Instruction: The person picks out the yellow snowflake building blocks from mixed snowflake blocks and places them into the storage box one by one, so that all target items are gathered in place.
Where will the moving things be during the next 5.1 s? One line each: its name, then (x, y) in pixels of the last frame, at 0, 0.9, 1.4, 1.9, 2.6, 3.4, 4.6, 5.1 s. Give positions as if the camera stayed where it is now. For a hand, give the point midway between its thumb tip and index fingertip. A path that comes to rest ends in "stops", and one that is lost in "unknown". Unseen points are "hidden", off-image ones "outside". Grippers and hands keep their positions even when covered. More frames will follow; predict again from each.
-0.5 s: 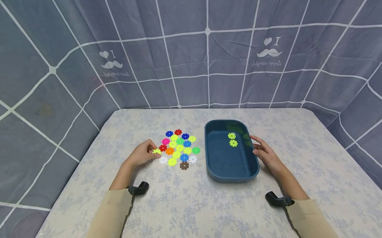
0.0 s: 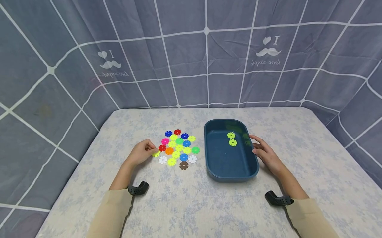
yellow snowflake block: (156, 154) (160, 152) (180, 148) (193, 145) (206, 145) (218, 145) (234, 133) (237, 132)
left hand: (153, 150) (157, 148) (179, 145) (190, 142) (204, 140) (215, 141) (231, 130) (234, 129)

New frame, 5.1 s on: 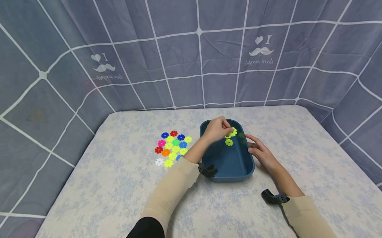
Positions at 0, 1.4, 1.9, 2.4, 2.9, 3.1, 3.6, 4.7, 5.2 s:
yellow snowflake block: (233, 132) (230, 150) stops
left hand: (230, 129) (229, 149) (228, 150) (227, 148) (228, 140) (228, 136) (226, 129) (189, 125) (168, 132)

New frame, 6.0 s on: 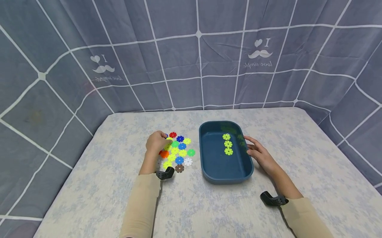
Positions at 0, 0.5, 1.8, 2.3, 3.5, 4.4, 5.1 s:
yellow snowflake block: (169, 140) (170, 140) (169, 138) (173, 135) (194, 136) (205, 141) (215, 146)
left hand: (166, 140) (167, 141) (167, 137) (171, 132) (192, 133) (203, 139) (214, 144)

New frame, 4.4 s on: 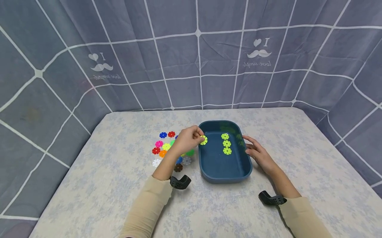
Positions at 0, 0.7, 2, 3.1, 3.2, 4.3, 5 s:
yellow snowflake block: (204, 140) (213, 145) (228, 153) (230, 159) stops
left hand: (201, 138) (213, 143) (228, 152) (228, 159) stops

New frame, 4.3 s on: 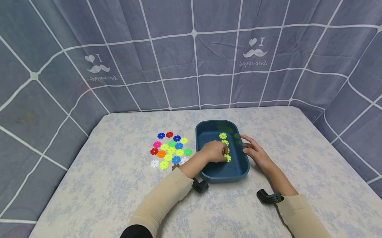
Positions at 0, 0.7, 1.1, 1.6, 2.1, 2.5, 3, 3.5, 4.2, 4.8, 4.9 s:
left hand: (226, 158) (226, 156) (227, 152) (227, 143) (199, 135) (169, 136) (162, 146) stops

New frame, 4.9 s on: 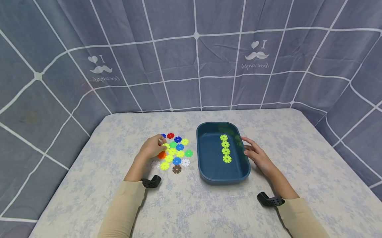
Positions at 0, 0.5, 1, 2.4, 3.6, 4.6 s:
yellow snowflake block: (165, 147) (166, 147) (169, 145) (177, 141) (194, 144) (207, 156)
left hand: (163, 146) (164, 145) (166, 143) (175, 139) (191, 142) (205, 152)

